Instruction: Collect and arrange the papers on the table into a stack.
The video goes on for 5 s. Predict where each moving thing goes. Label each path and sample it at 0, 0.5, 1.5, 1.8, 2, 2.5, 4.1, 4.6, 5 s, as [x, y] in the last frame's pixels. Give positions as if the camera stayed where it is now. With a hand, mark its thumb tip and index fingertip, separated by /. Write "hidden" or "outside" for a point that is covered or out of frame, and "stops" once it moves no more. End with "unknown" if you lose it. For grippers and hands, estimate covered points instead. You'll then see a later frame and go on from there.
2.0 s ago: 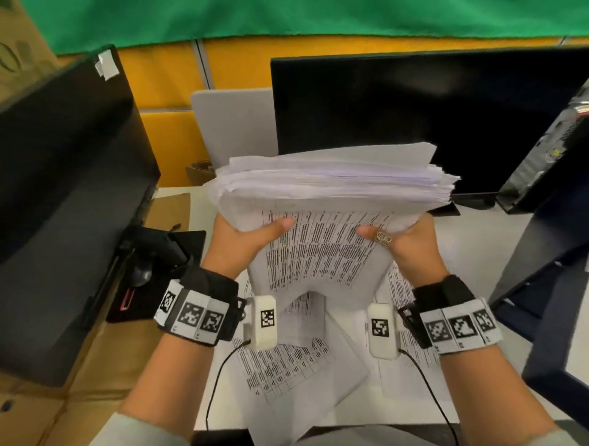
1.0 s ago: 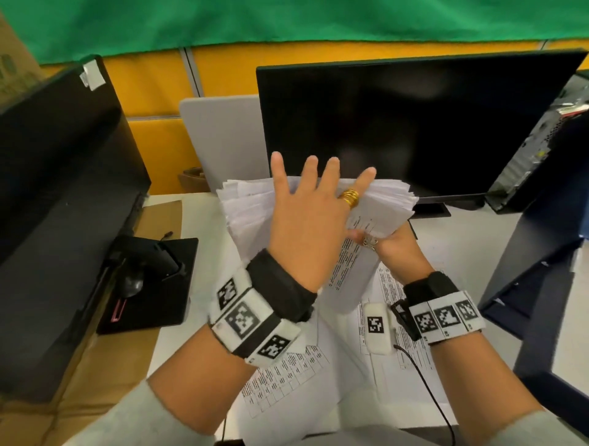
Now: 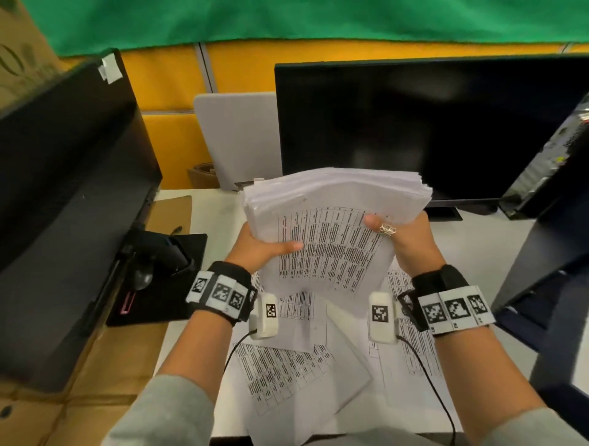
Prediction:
thick stack of printed papers: [329, 237] [323, 249] [380, 239] [382, 242] [390, 242] [378, 245] [348, 227] [354, 211] [337, 187]
few printed sheets: [298, 317] [298, 317] [278, 274] [282, 273] [284, 278] [283, 331] [239, 201] [236, 182] hidden
left hand: [302, 244]/[294, 213] [288, 267]/[279, 251] [263, 299]/[220, 276] [267, 292]/[233, 271] [255, 279]/[240, 274] [259, 336]/[210, 327] [240, 257]/[249, 238] [233, 238]/[250, 237] [285, 240]/[254, 215]
right hand: [365, 219]/[368, 194] [343, 266]/[355, 240] [408, 250]/[416, 248] [410, 251]/[417, 249] [415, 252]/[425, 245] [403, 256]/[415, 252] [370, 247]/[372, 229] [378, 237]/[384, 212] [356, 229]/[383, 206]

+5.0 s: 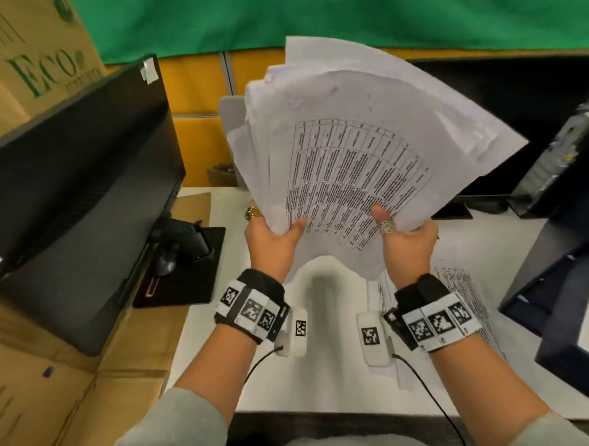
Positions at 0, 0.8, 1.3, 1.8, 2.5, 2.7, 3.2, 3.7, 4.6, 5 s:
thick stack of printed papers: [354, 170] [335, 235] [327, 223] [313, 222] [299, 227] [299, 227] [293, 227] [305, 211] [334, 216] [339, 206]
thin pile of printed sheets: [446, 294] [446, 294] [446, 294] [412, 304] [396, 305] [404, 275] [339, 132] hidden hidden hidden
left hand: [305, 220]/[277, 198] [295, 231]/[292, 198] [292, 207]/[281, 184] [280, 205]/[269, 180] [269, 215]/[256, 189] [270, 215]/[259, 192] [265, 196]/[256, 185] [273, 206]/[258, 185] [303, 222]/[291, 191] [318, 218]/[306, 179]
right hand: [372, 208]/[397, 187] [363, 248]/[370, 219] [362, 232]/[363, 197] [420, 294]/[433, 290] [439, 293]/[442, 299] [454, 267]/[445, 265] [385, 195]/[374, 188] [347, 231]/[363, 190] [366, 239]/[369, 205] [378, 211]/[385, 164]

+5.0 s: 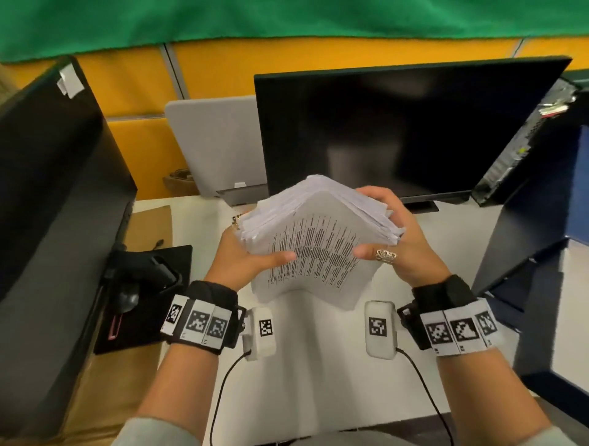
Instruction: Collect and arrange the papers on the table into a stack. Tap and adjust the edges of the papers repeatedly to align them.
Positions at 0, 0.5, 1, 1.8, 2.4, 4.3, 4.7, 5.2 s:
thick stack of printed papers: [316, 243] [314, 253] [333, 243] [280, 257] [313, 270] [322, 215] [333, 232] [330, 244]
left hand: [293, 254]/[276, 210] [280, 247]/[271, 217] [288, 212]/[203, 156] [219, 247]/[208, 223] [260, 269]/[240, 235] [282, 257]/[262, 250] [285, 256]/[274, 242] [278, 260]/[264, 241]
right hand: [359, 253]/[360, 195] [355, 255]/[348, 219] [371, 219]/[383, 197] [368, 252]/[379, 233] [381, 262]/[378, 251] [364, 252]/[367, 245] [379, 243]/[383, 235] [390, 243]/[400, 227]

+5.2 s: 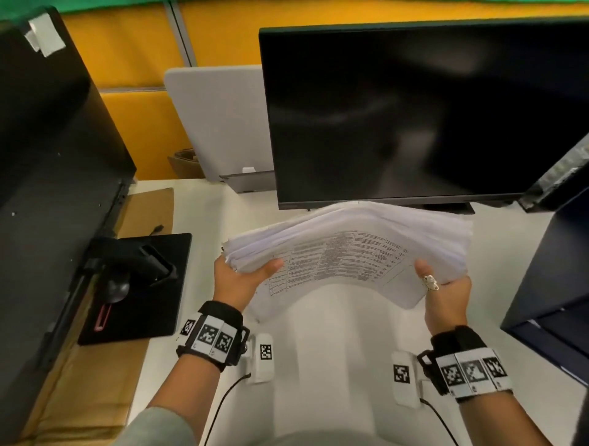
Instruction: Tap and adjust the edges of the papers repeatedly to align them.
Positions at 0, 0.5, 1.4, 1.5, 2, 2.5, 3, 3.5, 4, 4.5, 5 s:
thick stack of printed papers: [342, 250] [340, 259] [340, 268] [341, 270] [334, 269] [325, 229] [347, 222] [342, 221] [344, 216] [346, 219] [348, 221]
left hand: [280, 263]/[265, 240] [280, 269]/[270, 255] [274, 271]/[266, 259] [276, 269]/[265, 259] [273, 263]/[268, 255] [298, 201]/[283, 176] [302, 222]/[285, 188] [302, 220]/[267, 166] [314, 185]/[258, 132] [301, 192]/[269, 153] [294, 192]/[274, 174]
right hand: [419, 257]/[431, 235] [469, 213]/[462, 232] [317, 257]/[331, 210] [318, 265]/[327, 230] [343, 253]/[346, 250] [357, 220]/[366, 218] [383, 244]/[391, 209] [385, 230]/[398, 187] [385, 216]/[395, 178] [395, 208]/[400, 180] [393, 211]/[400, 183]

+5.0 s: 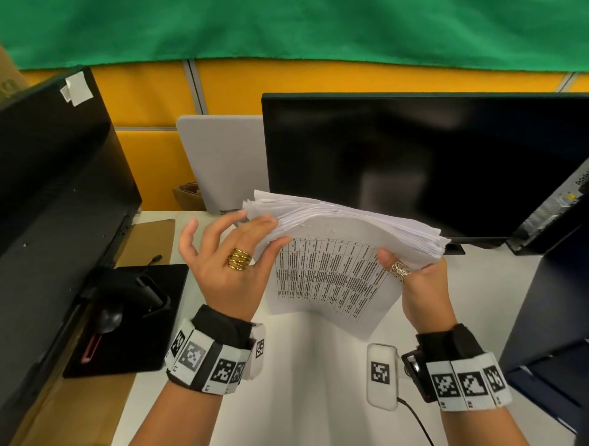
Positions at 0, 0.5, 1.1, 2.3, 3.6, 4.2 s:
left hand: [286, 234]/[268, 218] [290, 250]/[271, 226] [303, 246]/[268, 203] [294, 261]/[281, 241] [283, 244]/[261, 219] [297, 272]/[290, 236]
right hand: [378, 254]/[385, 228] [377, 261]/[381, 231] [377, 254]/[373, 229] [381, 270]/[384, 235] [381, 261]/[385, 230] [374, 259]/[374, 228]

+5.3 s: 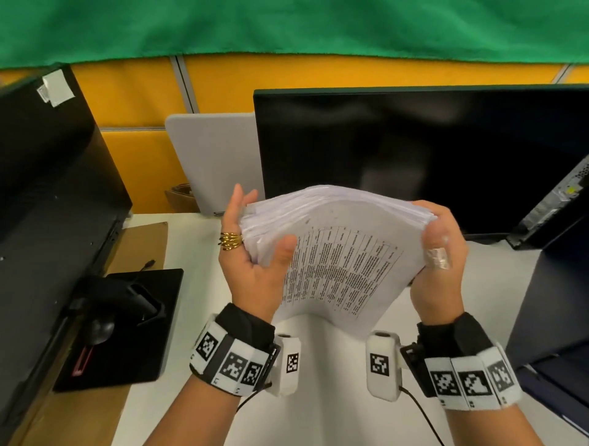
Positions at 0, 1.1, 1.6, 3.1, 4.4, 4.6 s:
thick stack of printed papers: [336, 257] [338, 252] [307, 260] [302, 251] [308, 282] [310, 284]
left hand: [290, 228]/[238, 181] [291, 241]/[288, 220] [275, 245]/[259, 213] [230, 260]/[214, 234] [219, 264]/[215, 250] [216, 250]/[211, 249]
right hand: [428, 215]/[410, 207] [271, 249]/[287, 199] [346, 233]/[438, 166] [383, 259]/[399, 243] [387, 277]/[380, 258] [385, 282]/[385, 254]

